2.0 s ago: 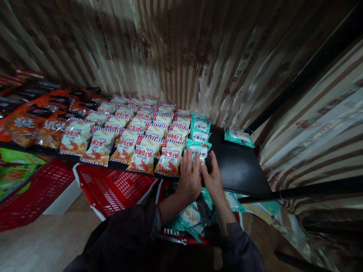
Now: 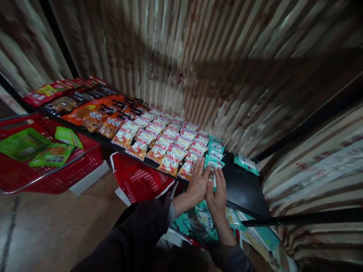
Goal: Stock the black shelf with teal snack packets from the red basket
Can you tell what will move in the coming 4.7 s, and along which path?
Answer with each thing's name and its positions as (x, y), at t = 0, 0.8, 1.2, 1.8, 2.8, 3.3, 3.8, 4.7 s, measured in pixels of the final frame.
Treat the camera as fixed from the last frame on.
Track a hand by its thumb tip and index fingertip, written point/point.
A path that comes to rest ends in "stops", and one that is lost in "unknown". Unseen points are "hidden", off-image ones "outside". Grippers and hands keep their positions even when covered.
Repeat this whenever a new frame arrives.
left hand: (207, 177)/(210, 167) (170, 173)/(171, 162) (170, 170)/(171, 159) (171, 168)/(172, 157) (168, 170)/(168, 157) (139, 151)/(138, 141) (140, 149)/(141, 140) (144, 146)/(144, 139)
right hand: (211, 179)/(212, 167) (170, 166)/(172, 160) (171, 164)/(172, 159) (172, 164)/(174, 157) (166, 168)/(169, 158) (144, 156)/(146, 151) (144, 153)/(145, 149) (146, 149)/(147, 145)

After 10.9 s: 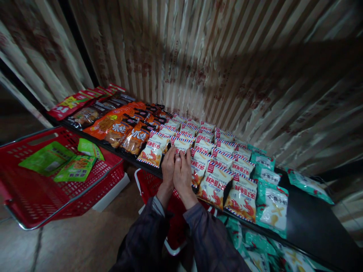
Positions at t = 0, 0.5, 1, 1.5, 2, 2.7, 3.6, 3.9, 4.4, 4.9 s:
teal snack packet: (272, 208) (272, 208) (272, 208) (272, 208) (272, 208) (272, 208) (272, 208) (272, 208) (272, 208) (268, 201)
white and red shrimp snack packet: (215, 184) (215, 184) (215, 184) (215, 184) (215, 184) (215, 184) (215, 179) stops
white and red shrimp snack packet: (180, 151) (178, 152) (177, 154) (176, 157) stops
left hand: (175, 155)/(176, 148) (173, 156)/(172, 148) (167, 155)/(168, 148) (141, 153)/(143, 147) (148, 152)/(148, 146) (168, 156)/(172, 148) (208, 197)/(214, 185) (212, 196)/(215, 181) (218, 190)/(215, 174) (218, 189)/(217, 173)
right hand: (178, 158)/(179, 151) (178, 161)/(178, 153) (176, 164)/(176, 152) (152, 159)/(152, 151) (151, 156)/(141, 148) (216, 201)/(222, 185) (215, 195)/(217, 179) (230, 207)/(235, 191) (275, 226)/(288, 211) (267, 211)/(265, 195)

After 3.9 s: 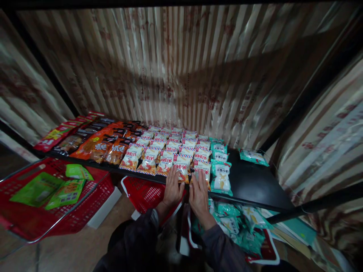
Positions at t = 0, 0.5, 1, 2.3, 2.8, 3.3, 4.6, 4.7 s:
left hand: (181, 182)/(179, 170) (186, 177)/(181, 166) (186, 176)/(184, 165) (187, 174)/(185, 164) (187, 177)/(184, 165) (187, 180)/(182, 167) (188, 178)/(188, 167) (189, 180)/(189, 169)
right hand: (192, 186)/(192, 173) (222, 190)/(228, 177) (219, 182)/(219, 172) (219, 181)/(220, 170) (218, 183)/(222, 171) (218, 183)/(220, 172) (217, 184)/(219, 173) (215, 185)/(216, 173)

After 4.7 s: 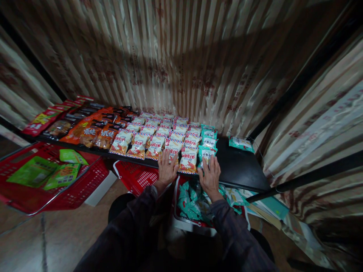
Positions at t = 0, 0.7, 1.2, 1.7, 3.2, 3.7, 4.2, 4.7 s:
left hand: (177, 164)/(178, 154) (184, 169)/(183, 158) (184, 167)/(183, 156) (185, 167)/(182, 155) (188, 166)/(186, 154) (188, 167)/(186, 154) (188, 169)/(185, 155) (187, 177)/(187, 165)
right hand: (200, 169)/(202, 158) (192, 167)/(193, 157) (195, 168)/(196, 157) (201, 167)/(204, 157) (203, 166)/(203, 155) (203, 167)/(204, 155) (204, 168)/(204, 157) (212, 182)/(215, 169)

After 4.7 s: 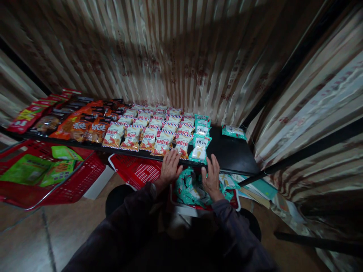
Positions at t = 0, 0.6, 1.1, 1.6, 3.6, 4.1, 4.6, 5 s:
left hand: (181, 166)/(180, 154) (184, 193)/(185, 188) (183, 192)/(186, 189) (183, 193)/(186, 189) (190, 176)/(191, 183) (194, 183)/(194, 188) unknown
right hand: (204, 169)/(206, 157) (193, 196)/(191, 192) (192, 198)/(196, 188) (196, 194)/(198, 186) (212, 177)/(209, 181) (214, 170)/(211, 172) (211, 172)/(209, 174) (211, 173)/(210, 176)

